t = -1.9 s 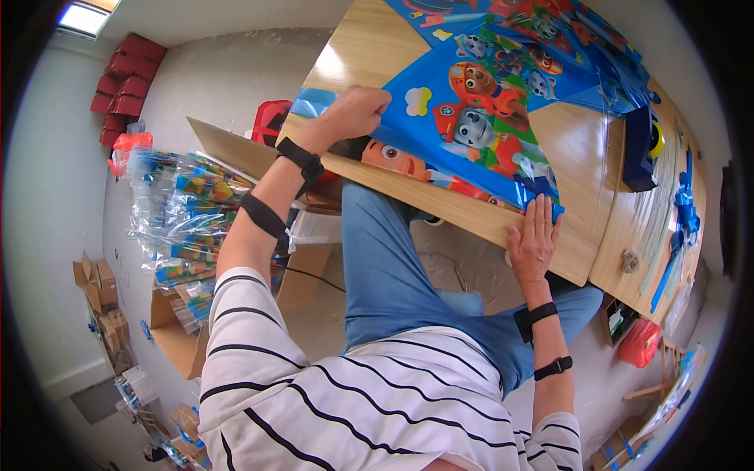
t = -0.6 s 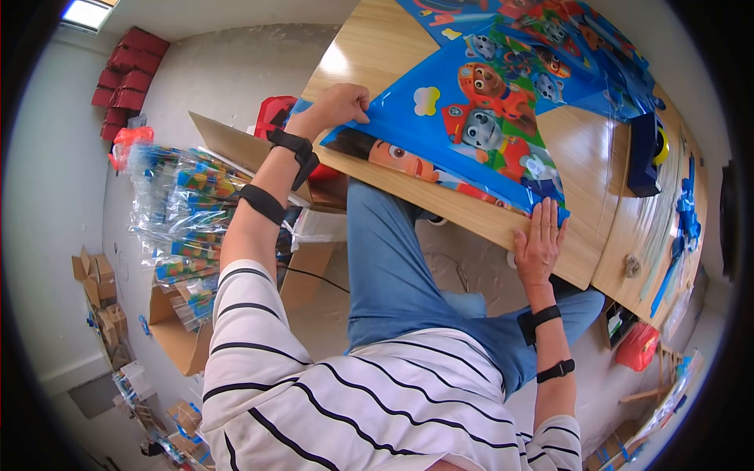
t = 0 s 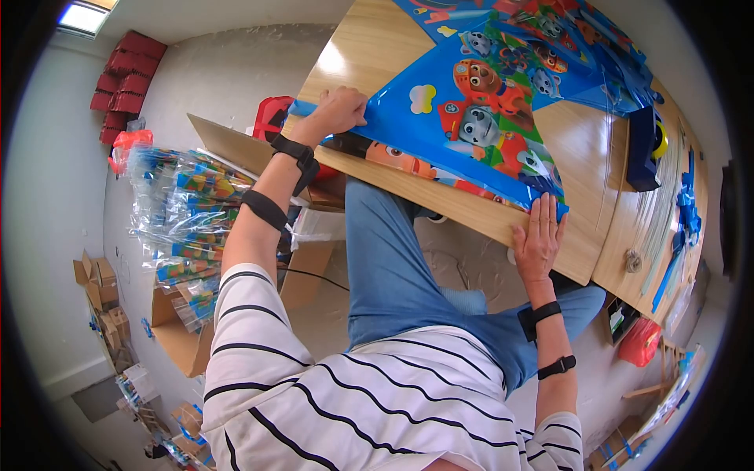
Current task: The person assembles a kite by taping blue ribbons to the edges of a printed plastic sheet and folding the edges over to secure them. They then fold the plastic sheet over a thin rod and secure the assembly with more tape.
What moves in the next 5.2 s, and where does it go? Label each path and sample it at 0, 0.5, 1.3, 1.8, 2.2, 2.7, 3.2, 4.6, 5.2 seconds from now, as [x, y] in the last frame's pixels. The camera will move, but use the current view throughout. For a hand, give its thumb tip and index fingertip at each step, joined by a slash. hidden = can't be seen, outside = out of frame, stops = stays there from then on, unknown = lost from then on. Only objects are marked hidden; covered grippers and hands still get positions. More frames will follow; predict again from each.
long blue ribbon: [442, 158] [437, 159] [436, 164] [437, 168] [437, 169] [438, 168] [438, 169] [437, 168] [471, 179]
left hand: [361, 120]/[353, 115] [355, 128]/[353, 119] [345, 135]/[348, 130] [348, 139]/[349, 138] [348, 139]/[350, 141] [347, 142]/[348, 138] [348, 141]/[345, 136] [416, 197]/[417, 169] [419, 198]/[419, 171]

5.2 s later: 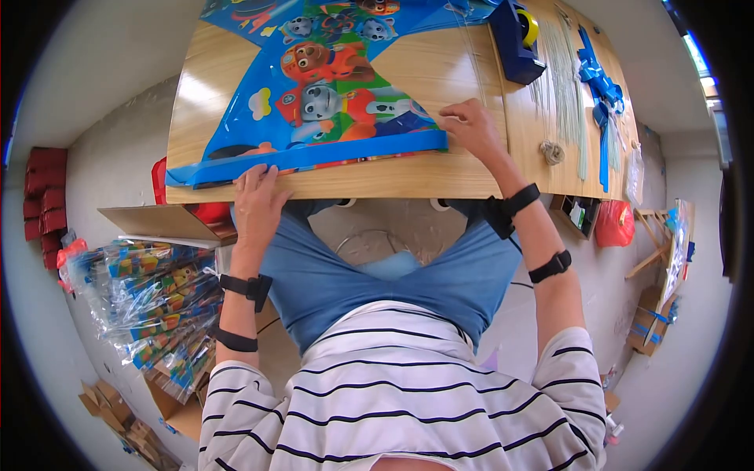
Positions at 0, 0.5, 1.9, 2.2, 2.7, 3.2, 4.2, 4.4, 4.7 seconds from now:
long blue ribbon: [324, 153] [328, 152] [326, 152] [325, 153] [322, 153] [319, 154] [279, 159] stops
left hand: [286, 193]/[274, 169] [283, 192]/[273, 165] [285, 193]/[276, 164] [286, 193]/[275, 163] [286, 193]/[276, 162] [286, 194]/[278, 163] [248, 170]/[240, 150] [246, 169]/[239, 157] [245, 170]/[236, 168]
right hand: [440, 124]/[442, 115] [428, 137]/[432, 131] stops

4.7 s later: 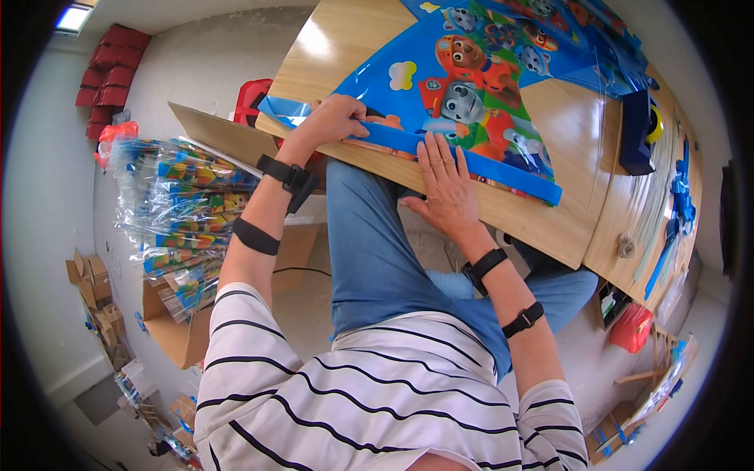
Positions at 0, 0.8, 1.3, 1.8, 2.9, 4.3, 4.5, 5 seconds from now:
long blue ribbon: [405, 142] [406, 145] [405, 146] [405, 146] [453, 158] [436, 155] [437, 156] [445, 157]
left hand: [362, 133]/[353, 127] [362, 137]/[354, 132] [360, 138]/[353, 133] [351, 127]/[348, 119] [394, 174]/[404, 149] [394, 174]/[414, 148] stops
right hand: [404, 203]/[422, 142] [403, 204]/[419, 144] [404, 203]/[418, 145] [405, 203]/[417, 146] [547, 183]/[550, 171] [543, 185]/[547, 184] stops

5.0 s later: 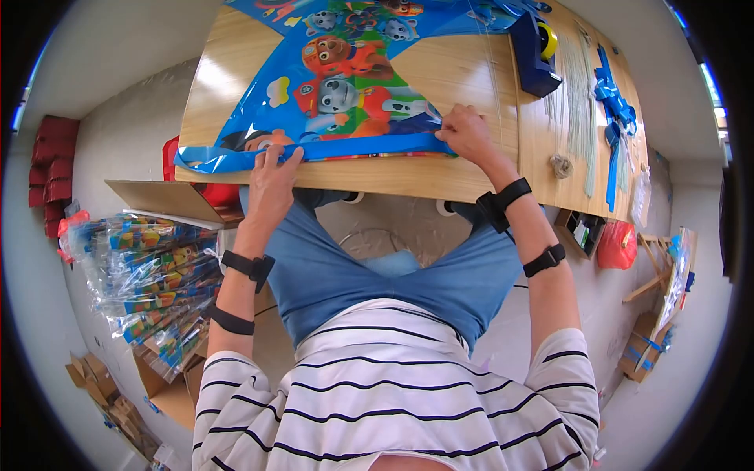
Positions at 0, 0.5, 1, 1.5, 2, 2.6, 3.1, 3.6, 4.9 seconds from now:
long blue ribbon: [330, 148] [309, 151] [284, 151] [274, 156] [274, 155] [265, 156] [266, 154] [255, 156] [336, 151]
left hand: [288, 180]/[300, 151] [287, 179]/[298, 150] [287, 182]/[285, 155] [239, 170]/[233, 154] [233, 159]/[228, 161] [193, 167]/[187, 171] [176, 166]/[167, 170] [146, 136]/[136, 144] [276, 158]/[275, 148]
right hand: [437, 136]/[447, 136] [395, 134]/[400, 100] [298, 208]/[286, 146] stops

